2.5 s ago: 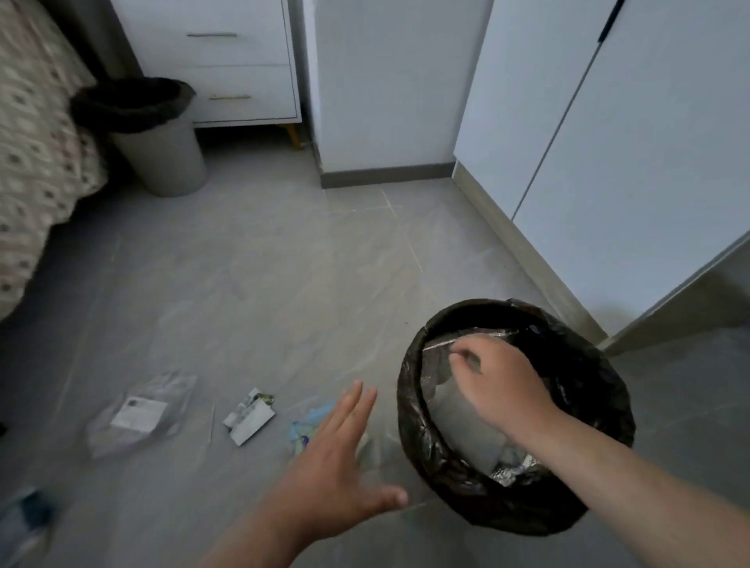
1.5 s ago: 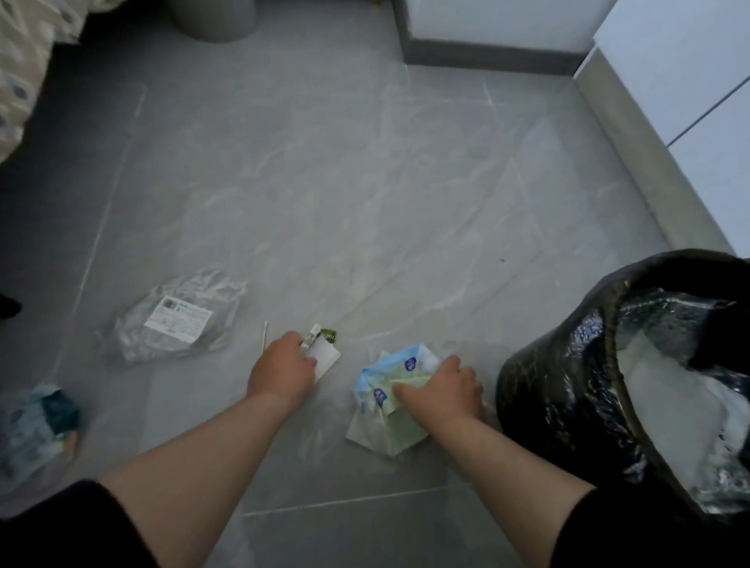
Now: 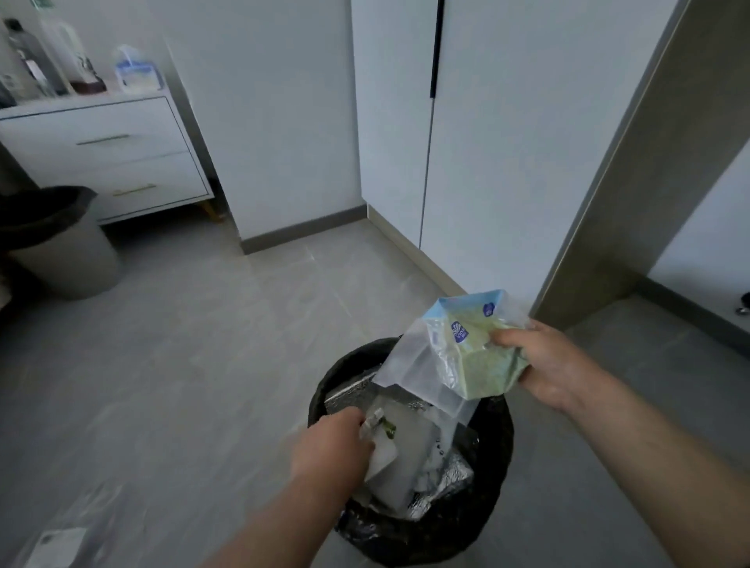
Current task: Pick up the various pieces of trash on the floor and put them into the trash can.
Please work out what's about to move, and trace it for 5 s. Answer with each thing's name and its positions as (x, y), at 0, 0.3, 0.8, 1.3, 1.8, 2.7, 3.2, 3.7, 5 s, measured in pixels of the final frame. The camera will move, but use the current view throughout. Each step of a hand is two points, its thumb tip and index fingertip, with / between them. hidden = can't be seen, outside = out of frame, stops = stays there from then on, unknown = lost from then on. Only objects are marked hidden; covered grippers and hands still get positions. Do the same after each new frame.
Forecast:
blue and green tissue packaging: (466, 349) (462, 372) (371, 446) (369, 452) (379, 458) stops
clear plastic bag with barcode label: (64, 539) (64, 539) (64, 539) (64, 539) (64, 539) (94, 551) (93, 550) (77, 442) hidden
small translucent zip bag: hidden hidden hidden hidden hidden (272, 507) (244, 502) (196, 381) (391, 403)
left hand: (368, 431)/(360, 426) (376, 438)/(345, 388) (387, 507)/(322, 396) (384, 505)/(323, 399) outside/(162, 538) outside (68, 566)/outside (47, 465)/(32, 470) (368, 503)/(317, 396)
right hand: (486, 344)/(481, 326) (474, 358)/(463, 345) (376, 430)/(387, 399) (366, 476)/(377, 417) (274, 431)/(280, 422) (266, 538)/(310, 499) (268, 506)/(272, 518) (231, 378)/(248, 388) (372, 466)/(381, 417)

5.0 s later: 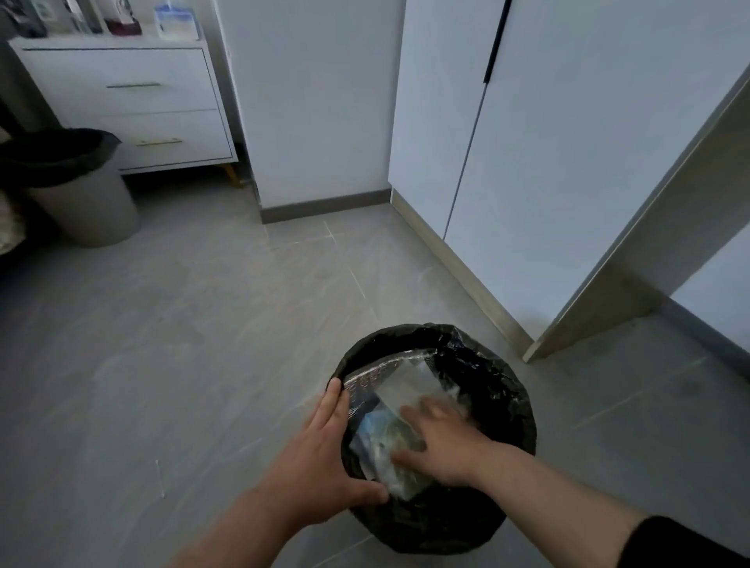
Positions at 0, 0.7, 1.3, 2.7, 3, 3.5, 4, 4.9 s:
teal and clear wrapper: outside outside outside (121, 481) (121, 483) (123, 483) (123, 485) (310, 383)
cotton swab: (336, 477) (336, 477) hidden hidden hidden hidden (266, 496) (406, 293)
left hand: (389, 486)/(343, 372) (201, 492)/(184, 426) outside (150, 470)/(157, 467) (146, 476)/(154, 470) (147, 479)/(150, 477) (145, 484)/(149, 487) (319, 355)/(314, 362)
right hand: (390, 450)/(399, 402) (315, 370)/(329, 341) (221, 456)/(234, 444) (324, 491)/(314, 486) (326, 497)/(318, 489) (341, 523)/(323, 510) (281, 484)/(274, 467) (382, 324)/(378, 285)

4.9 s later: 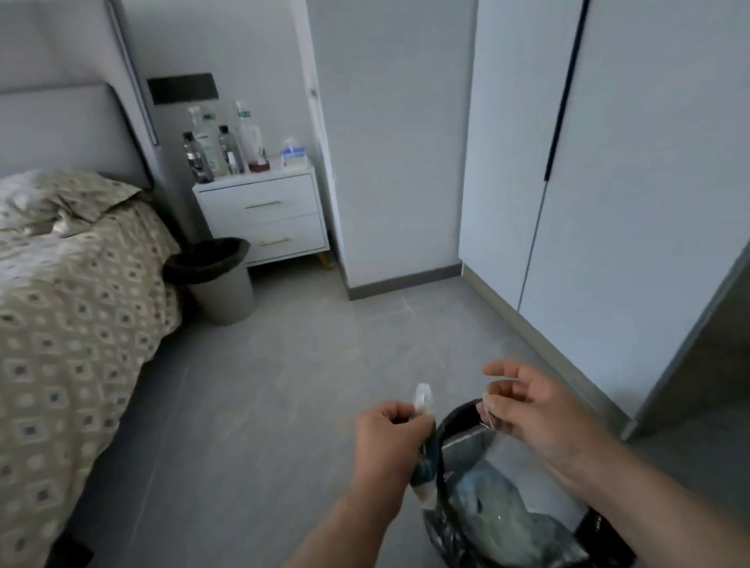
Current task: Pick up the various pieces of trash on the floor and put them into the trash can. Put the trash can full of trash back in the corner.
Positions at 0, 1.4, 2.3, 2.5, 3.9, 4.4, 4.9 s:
teal and clear wrapper: (424, 447) (501, 523) hidden hidden outside stops
dark trash can with black liner: (521, 498) (521, 498) (521, 498) (521, 498) (518, 424) (674, 71) hidden
left hand: (431, 424)/(429, 430) (511, 552)/(458, 442) (304, 441)/(300, 423) (302, 411)/(303, 408) (434, 337)/(429, 341) outside unknown
right hand: (481, 402)/(477, 371) (487, 520)/(520, 482) (452, 463)/(454, 443) (455, 459)/(452, 438) (661, 354)/(656, 372) outside unknown

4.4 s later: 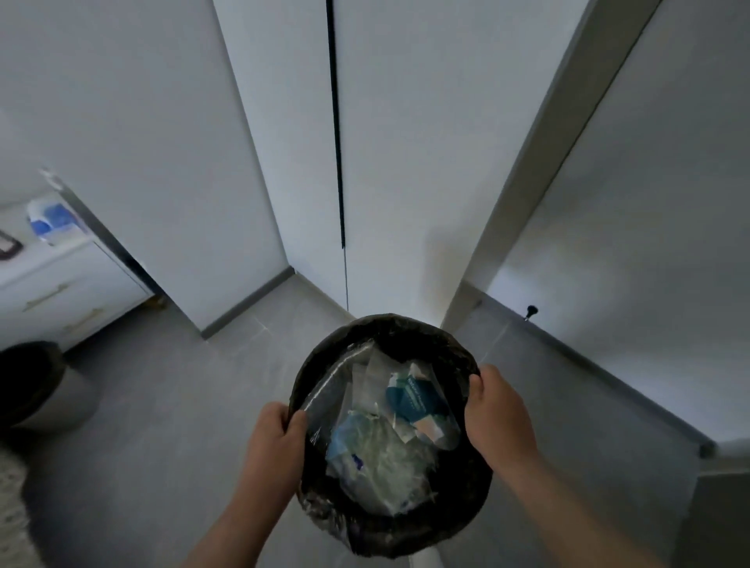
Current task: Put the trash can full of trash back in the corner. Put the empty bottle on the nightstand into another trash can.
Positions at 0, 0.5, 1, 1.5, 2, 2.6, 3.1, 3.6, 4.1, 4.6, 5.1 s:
dark trash can with black liner: (390, 433) (526, 484) outside outside (671, 277) (547, 333) (526, 330) (522, 329) (533, 321) stops
left hand: (299, 406)/(294, 425) (404, 388)/(388, 431) (685, 265)/(681, 289) (715, 187)/(705, 199) (629, 228)/(627, 232) (518, 304)/(514, 309) (497, 307)/(492, 310) (495, 308)/(491, 311) (552, 278)/(545, 285) (659, 186)/(675, 190) outside/(724, 92)
right hand: (474, 371)/(473, 394) outside outside outside outside (596, 335)/(594, 340) (569, 335)/(567, 338) (562, 338)/(561, 342) (591, 301)/(590, 306) (738, 206)/(727, 214) outside

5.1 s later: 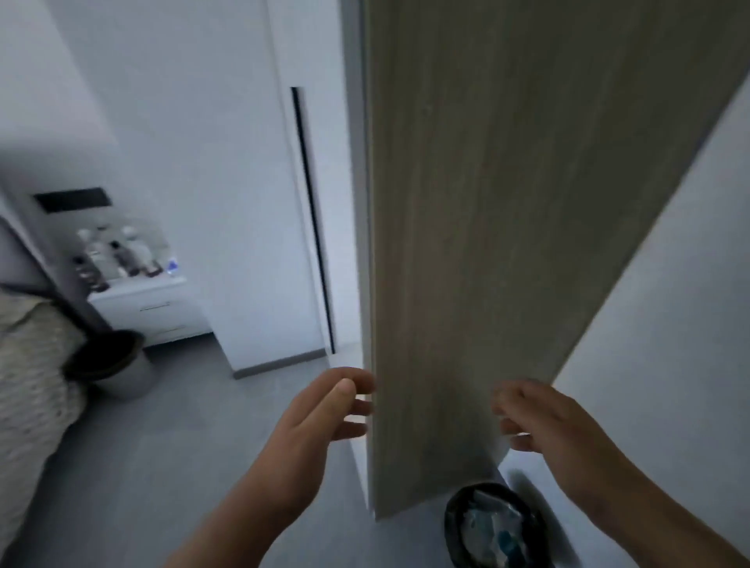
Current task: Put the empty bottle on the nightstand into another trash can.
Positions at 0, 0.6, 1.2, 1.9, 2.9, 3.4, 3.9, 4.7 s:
small dark bottle with black cap: (90, 274) (90, 274) (90, 274) (90, 274) (90, 274) (85, 274) (58, 326) hidden
tiny clear bottle with white top: hidden hidden (114, 270) (114, 270) (114, 270) (121, 273) (86, 306) (110, 339)
left hand: (353, 383)/(376, 380) outside outside outside (53, 236)/(49, 239) (73, 259)/(71, 255) (51, 310)/(48, 303) (96, 361)/(98, 363)
right hand: (494, 389)/(482, 404) outside outside outside/(2, 172) (98, 242)/(100, 244) (117, 274)/(119, 275) (82, 304)/(86, 306) (105, 336)/(112, 341)

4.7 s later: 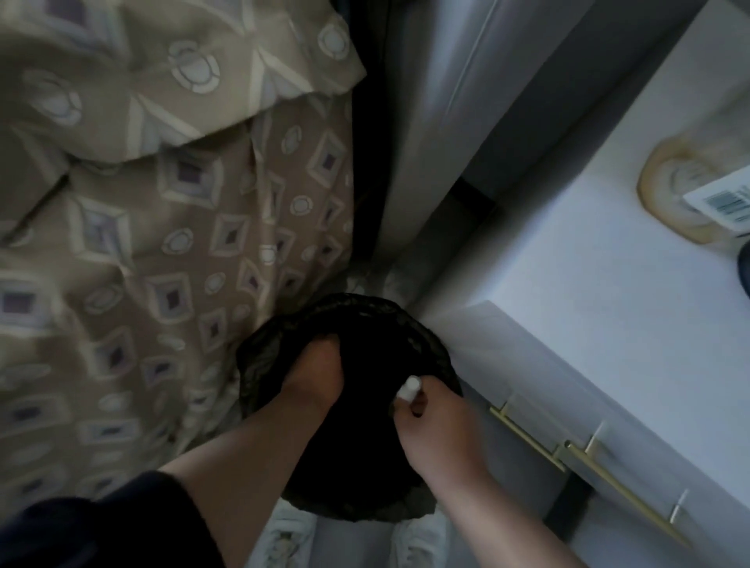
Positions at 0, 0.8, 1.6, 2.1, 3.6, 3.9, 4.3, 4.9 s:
tiny clear bottle with white top: (409, 392) (353, 355) hidden hidden hidden hidden hidden hidden
clear bottle with white cap and label: (701, 182) (701, 182) (701, 182) outside (329, 351) (330, 348) (330, 358) hidden
clear bottle with reddish-brown drink: outside outside outside outside (380, 363) (386, 369) (375, 450) hidden
left hand: (336, 355)/(338, 341) (287, 418)/(292, 367) unknown
right hand: (406, 376)/(408, 408) (368, 366)/(357, 371) unknown

